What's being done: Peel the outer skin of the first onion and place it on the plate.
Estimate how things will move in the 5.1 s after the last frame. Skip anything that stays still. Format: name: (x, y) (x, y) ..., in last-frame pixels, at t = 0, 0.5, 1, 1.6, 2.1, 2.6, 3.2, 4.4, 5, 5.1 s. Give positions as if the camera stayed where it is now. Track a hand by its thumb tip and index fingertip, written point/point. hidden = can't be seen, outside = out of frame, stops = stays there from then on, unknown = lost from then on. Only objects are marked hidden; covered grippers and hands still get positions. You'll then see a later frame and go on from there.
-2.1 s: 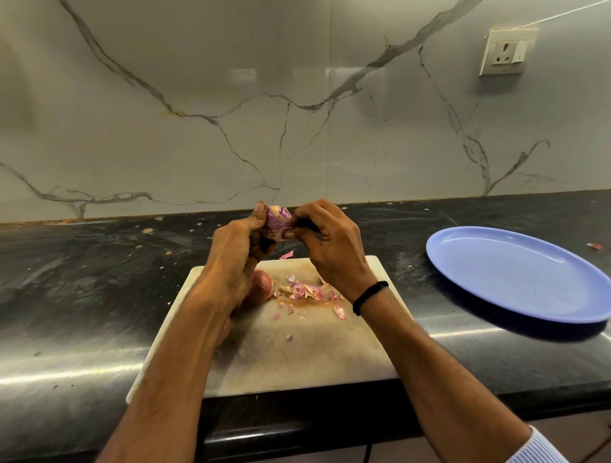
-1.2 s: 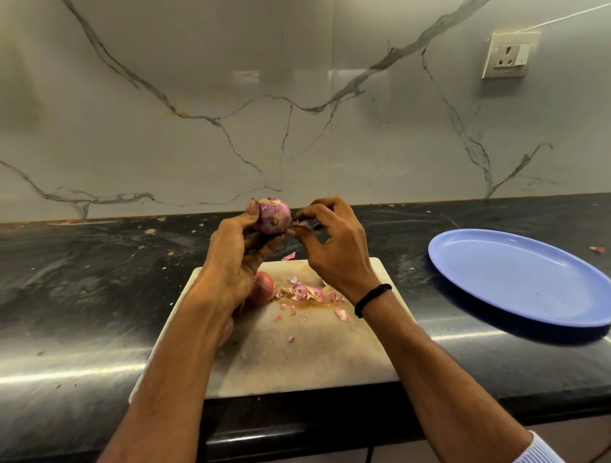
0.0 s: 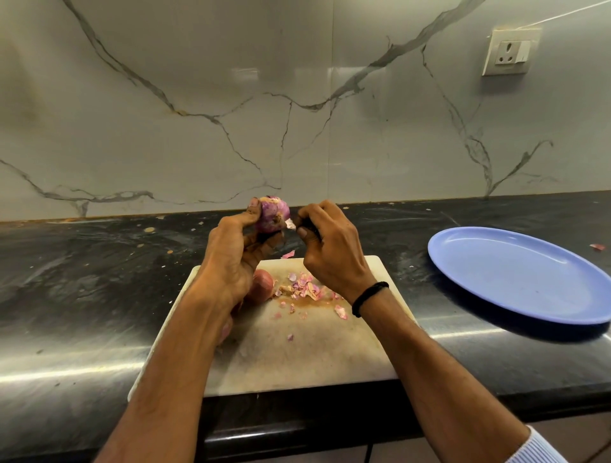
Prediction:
small purple onion: (272, 215) (272, 215) (266, 215) (271, 216) (272, 216) (276, 216) (277, 218) (281, 218) (287, 223) (287, 223)
left hand: (261, 203)/(271, 209) (259, 207)/(267, 210) (252, 208)/(263, 210) (257, 209)/(270, 209) (258, 210)/(270, 211) (262, 211)/(272, 209) (263, 212)/(274, 210) (279, 210)/(280, 209) (271, 222)/(283, 212) (268, 223)/(282, 214)
right hand: (306, 232)/(302, 222) (296, 227)/(303, 210) (302, 225)/(301, 220) (287, 231)/(296, 205) (292, 236)/(299, 210) (298, 237)/(301, 207) (298, 235)/(301, 208) (300, 217)/(302, 211) (311, 222)/(305, 220) (316, 221)/(308, 218)

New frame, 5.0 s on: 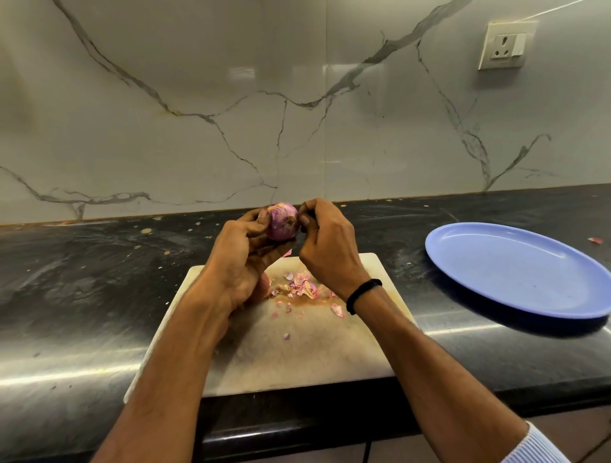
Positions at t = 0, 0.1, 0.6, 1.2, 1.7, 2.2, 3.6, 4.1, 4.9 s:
small purple onion: (282, 221) (282, 222) (276, 221) (264, 219) (270, 223) (269, 215) (272, 214) (279, 214) (283, 213)
left hand: (266, 221)/(278, 210) (263, 222)/(277, 213) (258, 213)/(274, 216) (245, 212)/(264, 215) (252, 198)/(272, 212) (261, 215)/(259, 201) (273, 226)/(267, 197) (290, 229)/(276, 197) (294, 230)/(278, 194)
right hand: (306, 220)/(300, 219) (311, 219)/(303, 216) (298, 218)/(294, 206) (285, 231)/(289, 198) (278, 229)/(284, 208) (291, 221)/(291, 207) (297, 216)/(299, 205) (299, 220)/(300, 210) (305, 224)/(302, 218)

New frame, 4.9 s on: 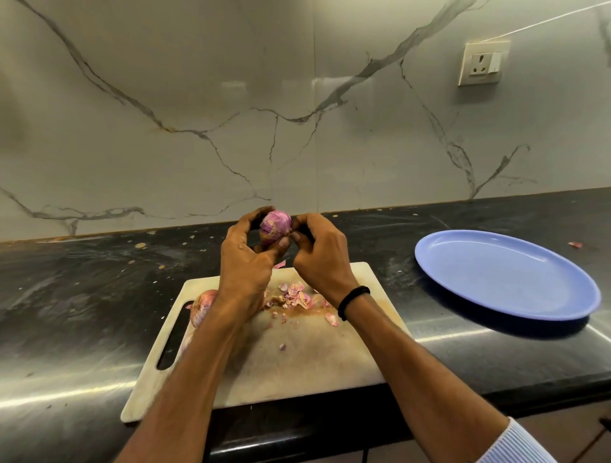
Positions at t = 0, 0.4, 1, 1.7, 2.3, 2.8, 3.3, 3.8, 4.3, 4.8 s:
small purple onion: (276, 226) (262, 224) (270, 235) (266, 236) (266, 239) (263, 239) (263, 239) (266, 239) (251, 231) (256, 227)
left hand: (287, 242)/(271, 208) (258, 224)/(253, 208) (257, 225)/(268, 215) (255, 222)/(268, 215) (256, 220)/(269, 215) (251, 222)/(267, 218) (252, 218)/(270, 216) (252, 218)/(269, 219) (245, 220)/(259, 227) (239, 208)/(262, 226)
right hand: (298, 236)/(294, 231) (306, 230)/(305, 221) (298, 235)/(288, 214) (285, 241)/(282, 236) (280, 242)/(276, 224) (282, 243)/(280, 239) (289, 232)/(280, 223) (298, 237)/(286, 226) (299, 237)/(294, 223) (294, 230)/(292, 229)

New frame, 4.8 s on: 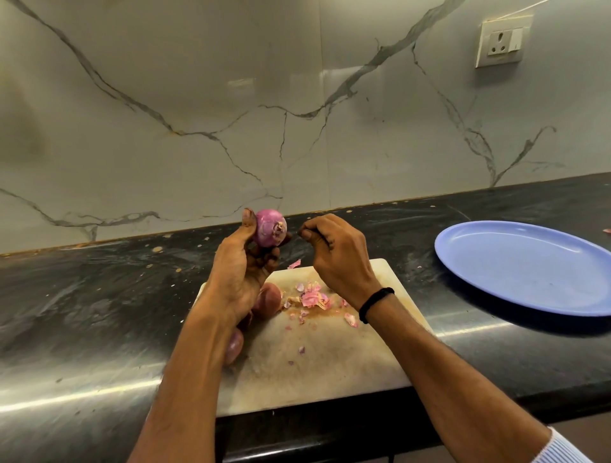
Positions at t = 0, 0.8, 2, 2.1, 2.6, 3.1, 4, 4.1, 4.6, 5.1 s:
small purple onion: (270, 228) (282, 234) (289, 228) (289, 227) (294, 225) (295, 229) (294, 231) stops
left hand: (252, 209)/(276, 226) (274, 229)/(282, 223) (288, 236)/(280, 206) (282, 233)/(278, 206) (276, 229)/(272, 216) (283, 232)/(278, 212) (278, 236)/(270, 222) (281, 235)/(273, 221) (283, 234)/(273, 223) (286, 237)/(274, 225)
right hand: (309, 229)/(306, 228) (307, 230)/(304, 228) (301, 232)/(299, 209) (297, 235)/(296, 211) (287, 245)/(299, 208) (291, 250)/(300, 209) (295, 252)/(301, 211) (294, 252)/(300, 212) stops

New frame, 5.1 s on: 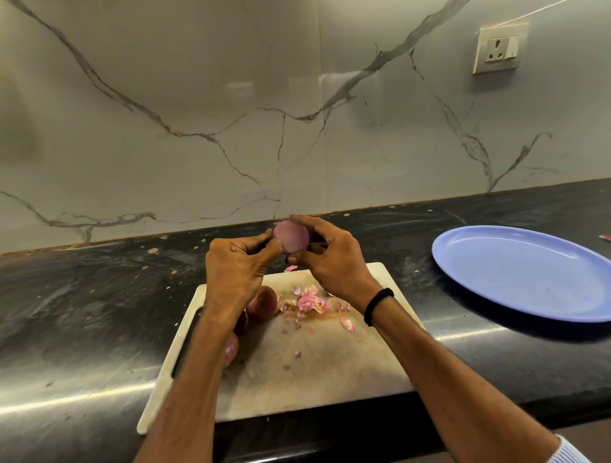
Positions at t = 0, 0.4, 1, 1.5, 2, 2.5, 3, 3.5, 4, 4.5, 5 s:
small purple onion: (290, 237) (288, 240) (291, 240) (296, 231) (294, 236) (297, 225) (299, 226) (294, 229) (295, 225) (296, 232) (296, 233)
left hand: (283, 240)/(271, 227) (274, 240)/(264, 230) (274, 241)/(267, 231) (280, 234)/(273, 221) (279, 237)/(270, 222) (269, 229)/(264, 222) (281, 230)/(274, 218) (279, 232)/(267, 216) (251, 228)/(244, 218) (274, 233)/(272, 229) (279, 235)/(275, 230)
right hand: (288, 258)/(294, 217) (289, 260)/(292, 221) (290, 259)/(294, 219) (288, 252)/(301, 213) (286, 256)/(298, 218) (288, 244)/(306, 213) (285, 247)/(303, 207) (284, 252)/(299, 209) (287, 247)/(300, 208) (288, 255)/(297, 213) (289, 256)/(298, 215)

